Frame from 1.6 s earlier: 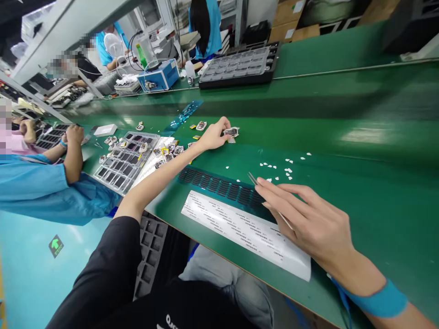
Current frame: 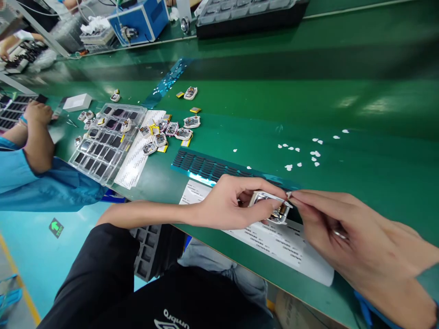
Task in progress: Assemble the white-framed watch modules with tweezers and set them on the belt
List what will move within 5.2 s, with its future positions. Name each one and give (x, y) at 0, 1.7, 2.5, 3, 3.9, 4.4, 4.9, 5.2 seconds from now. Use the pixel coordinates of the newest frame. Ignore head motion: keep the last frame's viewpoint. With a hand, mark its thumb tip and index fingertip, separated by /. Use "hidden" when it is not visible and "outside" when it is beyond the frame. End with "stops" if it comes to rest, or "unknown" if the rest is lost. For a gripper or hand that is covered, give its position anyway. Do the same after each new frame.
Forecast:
metal tweezers: (338, 233) (284, 236) (365, 195) (372, 193) (383, 190) (364, 190) (359, 193) (358, 192)
white-framed watch module with battery: (272, 207) (260, 201) (281, 227) (283, 232) (286, 240) (283, 218) (288, 220) (288, 220)
left hand: (284, 204)/(287, 204) (273, 206)/(260, 200) (296, 237)/(287, 227) (282, 250)/(271, 243) (287, 243)/(283, 235) (289, 228)/(299, 216) (285, 231)/(302, 212) (285, 232)/(301, 214)
right hand: (300, 196)/(292, 176) (288, 213)/(269, 191) (320, 190)/(296, 209) unknown

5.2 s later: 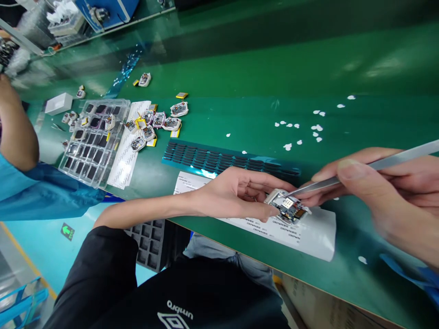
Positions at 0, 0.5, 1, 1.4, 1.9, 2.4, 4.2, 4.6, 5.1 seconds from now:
metal tweezers: (367, 167) (369, 168) (369, 169) (370, 174) (361, 182) (385, 164) (405, 202) (345, 243) (328, 244)
white-framed watch module with battery: (287, 206) (288, 206) (288, 206) (288, 207) (281, 207) (283, 199) (247, 129) (247, 140) (254, 153)
left hand: (284, 219)/(301, 197) (284, 220)/(303, 195) (285, 220)/(304, 194) (288, 220)/(304, 198) (286, 204)/(293, 198) (293, 200)/(284, 200) (242, 130)/(248, 139) (256, 143)/(234, 151) (263, 155)/(235, 164)
right hand: (331, 165)/(309, 193) (331, 166)/(311, 192) (335, 163)/(307, 193) (329, 170)/(308, 191) (325, 199)/(313, 190) (332, 171)/(327, 173) (378, 202)/(351, 164) (334, 237)/(287, 210) (326, 234)/(282, 202)

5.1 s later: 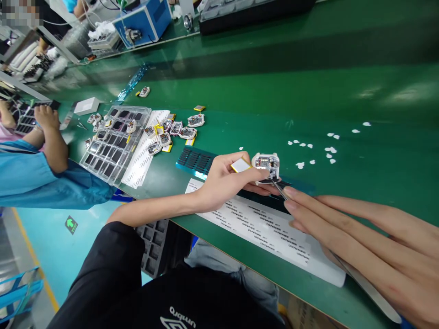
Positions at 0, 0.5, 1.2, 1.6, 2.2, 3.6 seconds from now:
metal tweezers: (340, 260) (333, 262) (355, 248) (371, 256) (355, 234) (331, 229)
white-framed watch module with battery: (265, 167) (268, 172) (275, 165) (254, 93) stops
white-framed watch module with battery: (196, 120) (196, 120) (196, 120) (196, 120) (194, 123) (277, 195)
left hand: (278, 170)/(249, 175) (293, 177)/(247, 180) (293, 171)/(264, 167) (224, 122)/(230, 109) (196, 127)/(199, 119) (278, 198)/(301, 194)
right hand: (338, 253)/(295, 215) (333, 259)/(288, 224) (321, 228)/(306, 213) (334, 239)/(319, 212) (322, 241)/(323, 214) (296, 199)/(286, 198)

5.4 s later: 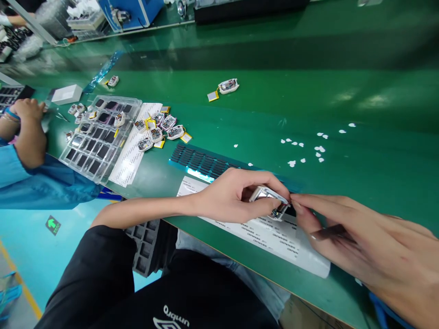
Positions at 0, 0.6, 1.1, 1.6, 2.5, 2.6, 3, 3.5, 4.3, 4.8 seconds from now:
metal tweezers: (329, 233) (348, 214) (365, 198) (314, 231) (323, 215) (332, 223) (435, 221) (358, 205) (411, 180) (363, 194)
white-framed watch module with battery: (270, 203) (269, 204) (268, 194) (270, 195) (277, 210) (284, 209) (287, 215) (293, 228) (303, 248) (287, 220)
left hand: (282, 204)/(284, 204) (284, 207)/(284, 207) (274, 200)/(284, 197) (271, 206)/(268, 185) (281, 217)/(277, 209) (286, 220)/(284, 202) (295, 224)/(294, 217) (272, 234)/(279, 242) (285, 237)/(300, 245) (292, 240)/(295, 220)

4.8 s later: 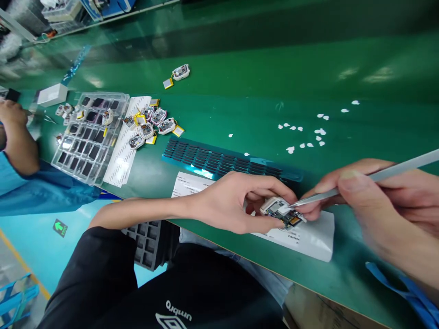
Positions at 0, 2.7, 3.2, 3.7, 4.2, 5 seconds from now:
metal tweezers: (367, 179) (371, 176) (357, 198) (340, 223) (320, 253) (319, 234)
white-framed watch module with battery: (283, 212) (288, 206) (233, 118) (249, 150) (253, 157) (262, 153)
left hand: (290, 232)/(293, 211) (274, 196)/(281, 192) (233, 119)/(239, 123) (278, 152)/(241, 157) (288, 157)/(238, 167) (294, 156)/(254, 159)
right hand: (336, 174)/(313, 204) (339, 185)/(309, 176) unknown

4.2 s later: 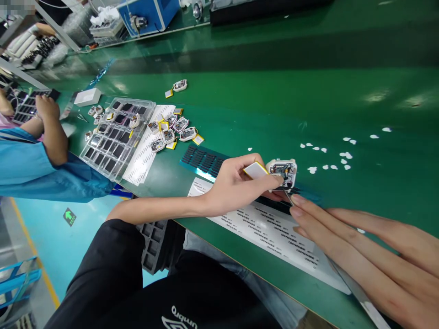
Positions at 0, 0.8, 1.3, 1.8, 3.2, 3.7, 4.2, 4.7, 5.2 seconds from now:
metal tweezers: (346, 279) (345, 259) (363, 260) (365, 263) (365, 259) (370, 243) (330, 247) (365, 250) (379, 272)
white-framed watch module with battery: (282, 174) (291, 171) (270, 146) (247, 136) (235, 89) stops
white-framed watch module with battery: (188, 133) (188, 133) (188, 133) (188, 133) (245, 122) (299, 205) (293, 197) (300, 222) (287, 213)
left hand: (317, 178)/(259, 180) (324, 177)/(277, 175) (275, 156)/(265, 142) (258, 148)/(243, 155) (254, 118)/(237, 119) (313, 207)/(302, 204) (303, 203)/(297, 199) (330, 233)/(323, 226) (340, 229)/(310, 220)
right hand: (329, 265)/(301, 226) (318, 240)/(301, 222) (328, 240)/(319, 215) (330, 231)/(325, 216) (330, 238)/(324, 216) (325, 207)/(331, 180) (315, 219)/(291, 200) (339, 213)/(319, 195) (320, 223)/(308, 212)

